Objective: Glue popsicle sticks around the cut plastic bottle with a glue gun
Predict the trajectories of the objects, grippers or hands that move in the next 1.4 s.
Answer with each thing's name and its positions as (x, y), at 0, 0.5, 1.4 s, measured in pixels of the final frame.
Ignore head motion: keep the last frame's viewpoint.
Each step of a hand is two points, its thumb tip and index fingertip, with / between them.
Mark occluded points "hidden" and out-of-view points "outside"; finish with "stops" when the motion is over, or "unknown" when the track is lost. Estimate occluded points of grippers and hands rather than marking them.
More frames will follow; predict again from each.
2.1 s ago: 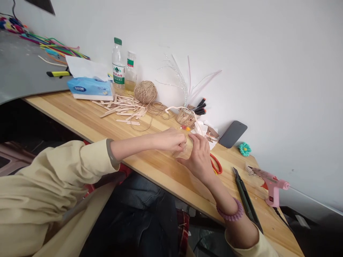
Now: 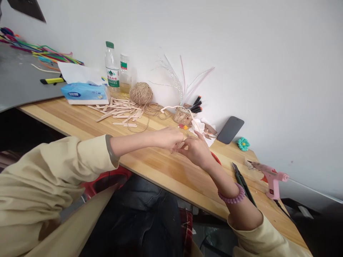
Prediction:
clear cut plastic bottle: (183, 143) (190, 136) (193, 125)
wooden popsicle stick: (177, 147) (181, 138) (187, 139)
left hand: (175, 146)/(172, 151) (180, 141)/(180, 140) (195, 145)/(195, 144)
right hand: (176, 147)/(181, 151) (184, 140)/(193, 126) (196, 143)/(208, 126)

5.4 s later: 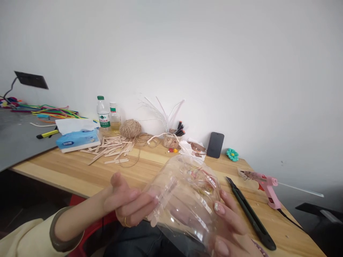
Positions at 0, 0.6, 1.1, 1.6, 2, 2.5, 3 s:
clear cut plastic bottle: hidden hidden (175, 172) (168, 174) (167, 173) (167, 173) (167, 162)

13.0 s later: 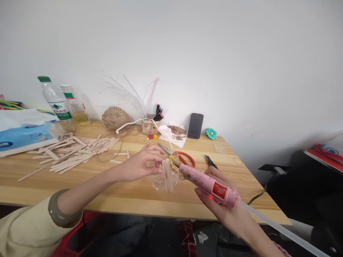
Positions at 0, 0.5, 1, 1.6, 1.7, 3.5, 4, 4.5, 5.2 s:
clear cut plastic bottle: (165, 176) (164, 177) (164, 175) (162, 170) (161, 168) (145, 150) (132, 144) (105, 144) (112, 162)
pink glue gun: (209, 186) (204, 185) (203, 187) (202, 191) (202, 193) (238, 155) (239, 157) stops
wooden popsicle stick: hidden hidden hidden hidden hidden hidden hidden (110, 163) (138, 158)
left hand: (164, 172)/(163, 171) (164, 173)/(164, 174) (163, 170)/(164, 168) (159, 164)/(156, 165) (158, 163)/(153, 164) (134, 151)/(139, 151) (121, 147)/(125, 145) (98, 143)/(105, 137) (110, 161)/(114, 160)
right hand: (195, 185)/(191, 185) (192, 185)/(189, 186) (192, 186)/(182, 181) (191, 190)/(180, 184) (191, 191)/(180, 186) (232, 155)/(236, 165) unknown

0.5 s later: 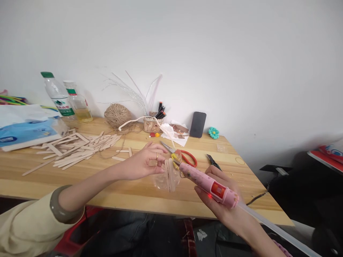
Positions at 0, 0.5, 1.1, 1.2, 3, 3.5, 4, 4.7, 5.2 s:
clear cut plastic bottle: (167, 176) (166, 173) (165, 168) (164, 167) (148, 148) (135, 141) (108, 141) (115, 159) (127, 159)
pink glue gun: (208, 185) (207, 187) (206, 191) (205, 192) (241, 155) (242, 157) stops
wooden popsicle stick: hidden hidden hidden hidden hidden hidden (113, 160) (140, 155) (105, 167)
left hand: (167, 171)/(166, 172) (165, 169)/(166, 167) (161, 162)/(158, 163) (161, 161)/(156, 163) (136, 149)/(142, 149) (124, 144)/(128, 142) (101, 140)/(108, 134) (113, 158)/(117, 157) (125, 159)/(129, 159)
right hand: (196, 185)/(192, 185) (195, 185)/(185, 180) (194, 189)/(183, 183) (194, 190)/(183, 185) (235, 155)/(238, 165) unknown

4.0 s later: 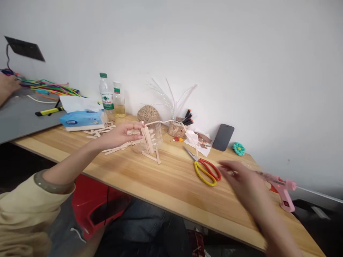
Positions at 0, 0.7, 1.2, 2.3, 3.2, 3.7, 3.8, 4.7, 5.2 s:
clear cut plastic bottle: (148, 139) (150, 156) (158, 158) (157, 156) (161, 154) (164, 153) stops
wooden popsicle stick: (151, 157) (169, 157) (158, 163) (151, 160) (154, 160) (156, 159) (156, 159) (160, 158) (162, 156)
left hand: (146, 137)/(148, 133) (148, 155)/(151, 154) (156, 158)/(159, 159) (158, 157)/(158, 158) (161, 158)/(158, 159) (164, 157)/(159, 158) stops
right hand: (202, 164)/(201, 163) (173, 153)/(172, 154) (177, 157)/(174, 156) (166, 157)/(164, 156) (164, 154)/(164, 151) (164, 153)/(164, 152) (163, 155)/(164, 151) (161, 159)/(168, 157) (163, 159)/(168, 156)

